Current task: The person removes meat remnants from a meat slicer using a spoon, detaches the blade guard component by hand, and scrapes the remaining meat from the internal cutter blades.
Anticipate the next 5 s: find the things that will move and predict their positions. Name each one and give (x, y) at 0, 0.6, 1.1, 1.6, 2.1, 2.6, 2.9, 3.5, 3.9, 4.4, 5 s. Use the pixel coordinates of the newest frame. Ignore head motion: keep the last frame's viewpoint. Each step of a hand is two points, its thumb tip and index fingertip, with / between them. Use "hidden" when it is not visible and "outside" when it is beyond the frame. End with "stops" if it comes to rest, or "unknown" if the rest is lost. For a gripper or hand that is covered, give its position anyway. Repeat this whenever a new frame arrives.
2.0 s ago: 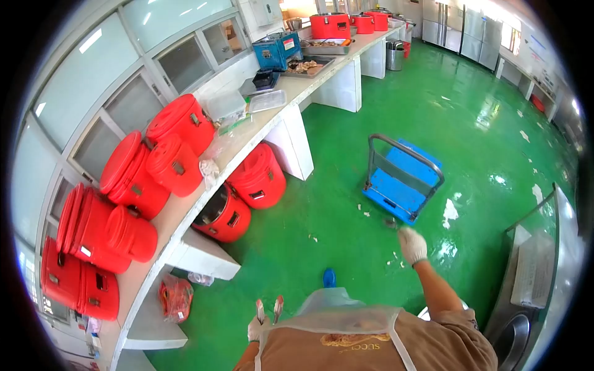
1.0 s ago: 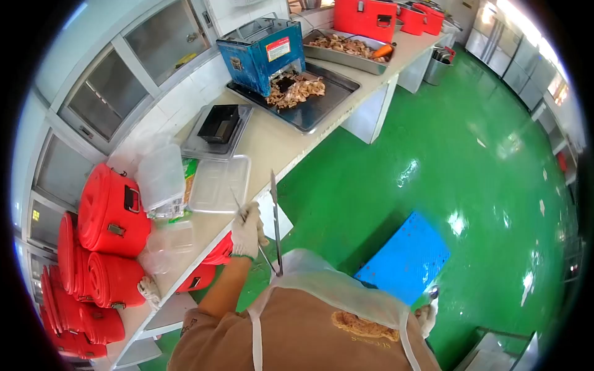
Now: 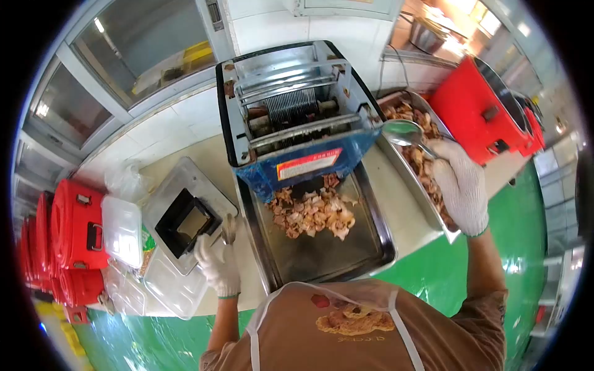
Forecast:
metal spoon: (408, 135) (321, 97) (320, 99) (300, 51) (273, 74) (265, 76) (261, 78) (268, 65) (313, 54) (460, 166) (463, 149)
left hand: (225, 247)/(204, 235) (248, 80)/(248, 64) (244, 77)/(245, 69) (254, 57)/(253, 58) (248, 62)/(248, 62) (243, 66)/(246, 63) (243, 64)/(247, 60) (249, 74)/(251, 68) (237, 52)/(237, 51) (311, 205)/(314, 201) (351, 239)/(360, 221)
right hand: (437, 163)/(434, 146) (363, 90)/(355, 84) (356, 88)/(349, 84) (326, 41)/(328, 39) (286, 58)/(283, 54) (264, 80)/(263, 78) (267, 70)/(270, 69) (291, 45)/(287, 43) (347, 44)/(343, 37) (452, 182)/(445, 183) (465, 175)/(460, 167)

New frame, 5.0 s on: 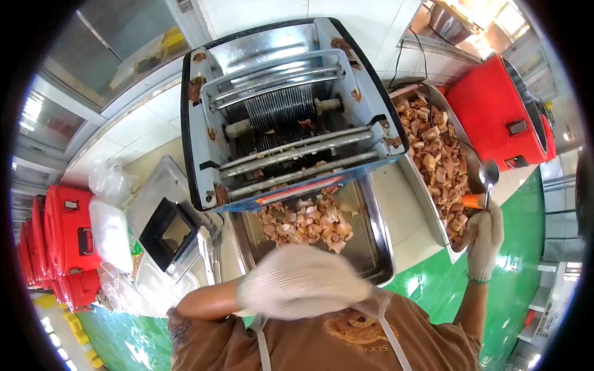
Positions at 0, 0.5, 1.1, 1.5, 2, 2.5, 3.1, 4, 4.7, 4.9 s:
metal spoon: (489, 180) (310, 102) (296, 103) (321, 113) (321, 104) (321, 106) (317, 114) (306, 114) (317, 111) (315, 114)
left hand: (339, 310)/(354, 287) (157, 200)/(150, 177) (165, 192)/(162, 177) (169, 187)/(175, 182) (195, 90)/(199, 72) (235, 72)/(238, 56) (215, 48)/(232, 41) (232, 66)/(241, 54) (236, 68)/(243, 58) (233, 60)/(240, 48)
right hand: (485, 214)/(481, 200) (370, 95)/(343, 81) (346, 90)/(313, 74) (370, 85)/(355, 79) (376, 99)/(350, 90) (364, 88)/(359, 87) (348, 102)/(355, 99) (345, 110)/(355, 106) (334, 111)/(347, 107) (329, 114)/(346, 112)

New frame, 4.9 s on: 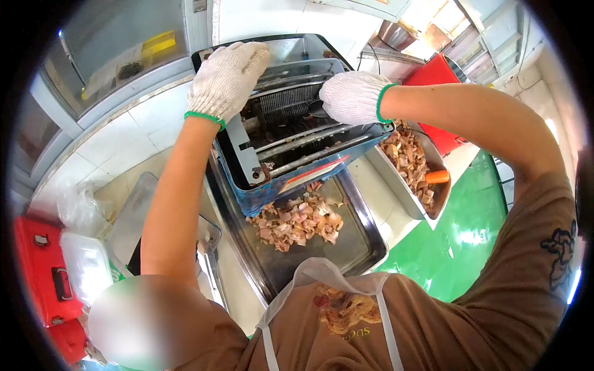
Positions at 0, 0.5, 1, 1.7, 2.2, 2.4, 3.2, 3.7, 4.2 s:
metal spoon: (318, 109) (298, 93) (315, 80) (341, 61) (438, 123) (428, 120) (309, 137) (367, 132) (301, 129)
left hand: (264, 57)/(261, 50) (198, 52)/(213, 35) (244, 54)/(240, 46) (158, 84)/(165, 71) (165, 182)/(166, 166) (166, 180)/(166, 162) (171, 184)/(171, 168) (200, 166)/(202, 156) (202, 166)/(203, 156)
right hand: (332, 108)/(343, 106) (316, 84)/(325, 81) (338, 104)/(342, 101) (357, 66)/(356, 58) (421, 131)/(422, 134) (405, 111)/(406, 110) (323, 133)/(320, 123) (363, 132)/(353, 119) (320, 141)/(323, 124)

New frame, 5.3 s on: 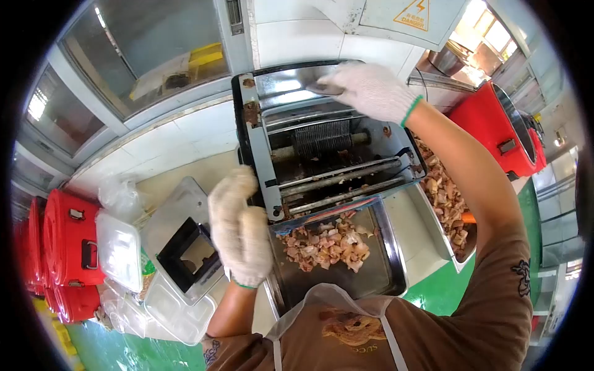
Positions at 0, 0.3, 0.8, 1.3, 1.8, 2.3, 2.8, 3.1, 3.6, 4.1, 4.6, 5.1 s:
metal spoon: (326, 89) (330, 113) (336, 103) (356, 194) (365, 270) (368, 319) (371, 326) (370, 326) (384, 318) (399, 317) (394, 249) (370, 246)
gray cutter blade assembly: (325, 151) (325, 156) (335, 148) (352, 249) outside (361, 333) (347, 303) (346, 299) (336, 301) (349, 297) (350, 285) (345, 292)
left hand: (241, 209)/(241, 176) (247, 202)/(234, 173) (306, 114)/(302, 99) unknown
right hand: (337, 93)/(335, 89) (340, 118)/(345, 111) (333, 126)/(357, 115) unknown

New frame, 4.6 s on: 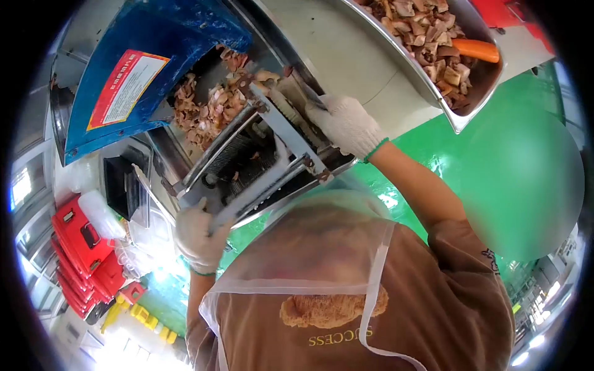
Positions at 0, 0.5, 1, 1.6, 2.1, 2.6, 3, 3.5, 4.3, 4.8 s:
metal spoon: (304, 90) (245, 98) hidden hidden hidden hidden hidden hidden hidden hidden
gray cutter blade assembly: (252, 160) (232, 174) (221, 179) (220, 178) (220, 179) (219, 180) (220, 179) (220, 179) (220, 179) (214, 178)
left hand: (219, 217)/(209, 218) (194, 205)/(188, 220) (205, 209)/(189, 219) (210, 211)/(191, 220) (212, 216)/(194, 221) (212, 216)/(194, 222) (213, 218)/(194, 223) (214, 219)/(194, 224) (216, 220)/(195, 225) (203, 209)/(183, 216)
right hand: (307, 110)/(316, 120) (266, 103)/(273, 127) (267, 109)/(281, 124) (290, 124)/(281, 109) (285, 117)/(273, 101) (285, 125)/(281, 111) (310, 143)/(308, 126) (315, 147)/(310, 134) (282, 112)/(281, 105) (289, 107)/(287, 102)

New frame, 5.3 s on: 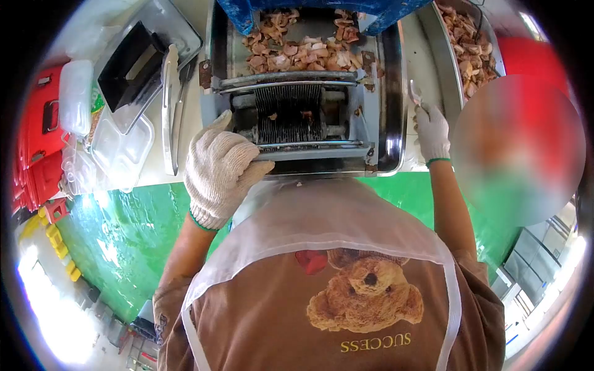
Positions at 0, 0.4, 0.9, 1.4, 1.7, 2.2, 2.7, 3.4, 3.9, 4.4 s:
metal spoon: (416, 96) (413, 108) hidden hidden hidden (374, 108) (374, 108) (374, 108) (374, 108) hidden
metal comb blade guard: (290, 94) (290, 94) (291, 92) (297, 91) (292, 91) (283, 25) (293, 59) (293, 86) (294, 107) (310, 95)
left hand: (265, 169)/(252, 153) (236, 118)/(232, 103) (240, 85)/(242, 78) (242, 83)/(247, 75) (237, 89)/(242, 80) (205, 29)/(219, 19) (230, 54)/(239, 45) (252, 76)/(253, 60) (255, 77)/(249, 77) (279, 85)/(276, 66)
right hand: (418, 107)/(417, 106) (411, 111)/(419, 109) (348, 83)/(337, 60) (342, 79)/(335, 66) (344, 80)/(333, 70) outside (362, 37)/(352, 21) (314, 84)/(313, 62) (281, 90)/(315, 84) (304, 95)/(340, 88)

